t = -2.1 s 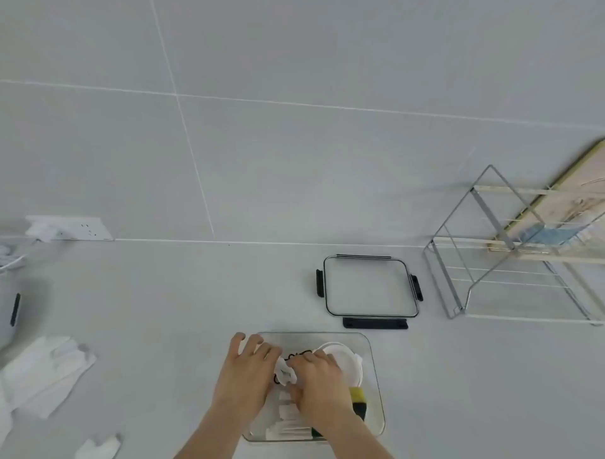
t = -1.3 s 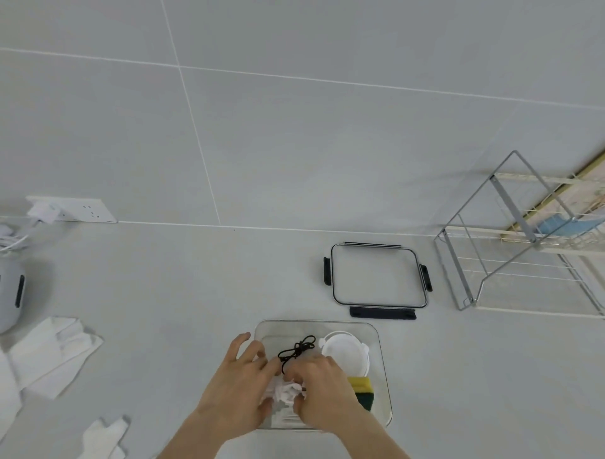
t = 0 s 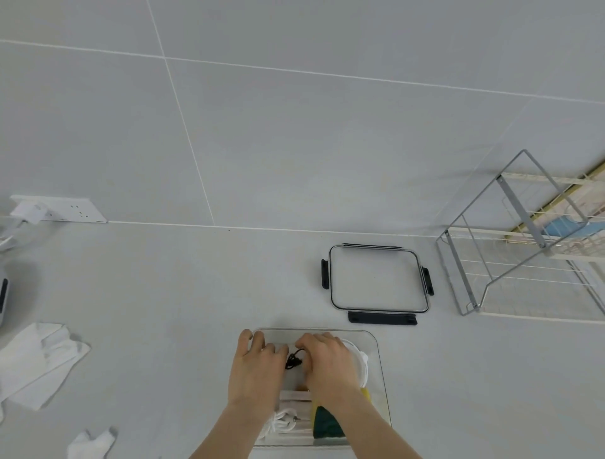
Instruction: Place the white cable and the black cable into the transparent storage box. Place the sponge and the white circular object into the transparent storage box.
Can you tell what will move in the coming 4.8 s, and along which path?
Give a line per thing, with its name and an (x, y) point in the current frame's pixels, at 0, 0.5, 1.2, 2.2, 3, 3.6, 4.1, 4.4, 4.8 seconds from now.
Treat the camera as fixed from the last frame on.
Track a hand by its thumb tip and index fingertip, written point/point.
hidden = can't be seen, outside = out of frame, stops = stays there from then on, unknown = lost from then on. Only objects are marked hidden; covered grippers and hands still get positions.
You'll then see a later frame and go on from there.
black cable: (293, 360) (280, 405) (298, 419) stops
green and yellow sponge: (331, 420) (331, 420) (333, 395) (296, 364) (297, 367) (279, 361) stops
white circular object: (357, 362) (357, 362) (357, 362) (357, 362) (337, 367) (349, 368) (350, 365) (349, 370) (342, 368)
left hand: (267, 377)/(274, 361) (248, 389)/(264, 384) (295, 364)/(307, 342) (253, 385)/(268, 358) (286, 396)/(298, 366) (342, 375)/(325, 346) (351, 375)/(328, 348) (327, 372)/(322, 357) (327, 417)/(317, 392)
right hand: (309, 355)/(294, 342) (314, 361)/(308, 357) (325, 371)/(314, 344) (307, 371)/(302, 348) (330, 395)/(326, 358) (371, 365)/(374, 343) (373, 363)/(364, 357) (382, 367)/(383, 356) (336, 421)/(323, 407)

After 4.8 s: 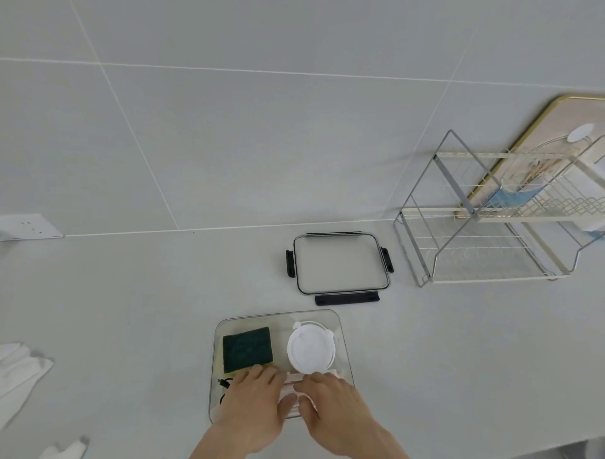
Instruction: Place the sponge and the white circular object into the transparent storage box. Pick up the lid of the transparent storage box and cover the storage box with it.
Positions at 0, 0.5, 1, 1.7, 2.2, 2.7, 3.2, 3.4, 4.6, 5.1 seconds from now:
transparent lid with black clips: (340, 264) (340, 264) (340, 264) (340, 264) (340, 264) (340, 264) (340, 264) (340, 264) (340, 269) (326, 243)
left hand: (294, 392)/(287, 372) (281, 396)/(282, 388) (276, 391)/(278, 383) (271, 388)/(280, 371) (280, 429)/(274, 365) (282, 410)/(275, 366) (263, 360)/(259, 357) (271, 346)/(261, 352) (288, 264)/(287, 266) (272, 223)/(281, 220)
right hand: (302, 393)/(292, 384) (297, 398)/(298, 397) (290, 396)/(288, 387) (292, 394)/(287, 381) (284, 404)/(291, 392) (289, 395)/(289, 382) (332, 335)/(326, 332) (338, 325)/(332, 323) (388, 265)/(395, 260) (384, 263)/(377, 262)

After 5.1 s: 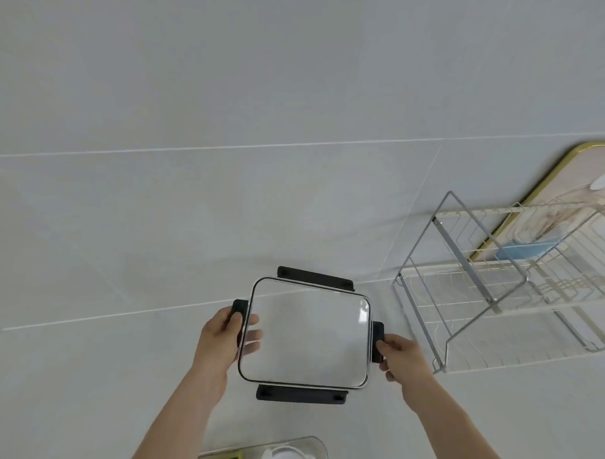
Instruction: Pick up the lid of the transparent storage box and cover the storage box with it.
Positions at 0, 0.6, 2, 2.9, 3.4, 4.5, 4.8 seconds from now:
transparent lid with black clips: (306, 334) (234, 365) outside outside outside outside outside
left hand: (236, 316)/(248, 310) (91, 387)/(116, 369) outside outside outside outside outside
right hand: (382, 351)/(373, 350) (355, 359)/(337, 357) outside outside outside outside/(246, 424) outside/(246, 416)

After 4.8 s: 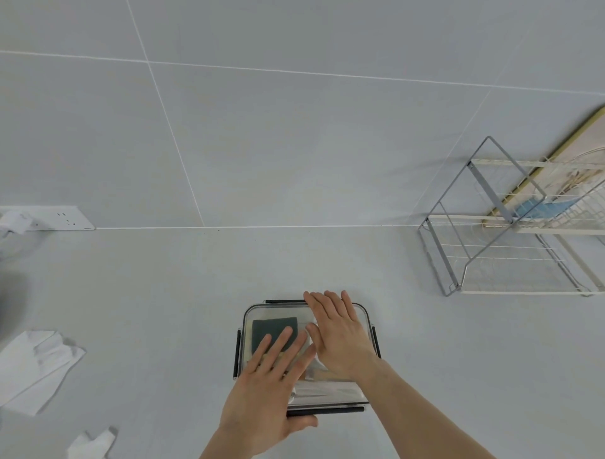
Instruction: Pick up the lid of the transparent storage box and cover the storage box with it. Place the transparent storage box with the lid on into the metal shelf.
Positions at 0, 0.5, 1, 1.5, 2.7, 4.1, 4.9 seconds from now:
transparent lid with black clips: (307, 356) (309, 356) (310, 357) (308, 355) (485, 312) (540, 253) (522, 242)
transparent storage box: (307, 361) (307, 361) (307, 359) (305, 357) (456, 311) (500, 266) (484, 255)
left hand: (322, 423)/(311, 345) (321, 420)/(316, 344) (264, 339)/(234, 319) (263, 347)/(242, 323) (434, 283)/(401, 253) (515, 285)/(490, 257) (502, 261)/(476, 249)
right hand: (311, 322)/(309, 293) (316, 309)/(320, 280) (356, 347)/(377, 321) (352, 351)/(373, 323) (561, 337)/(574, 304) (574, 254)/(578, 243) (557, 251)/(560, 235)

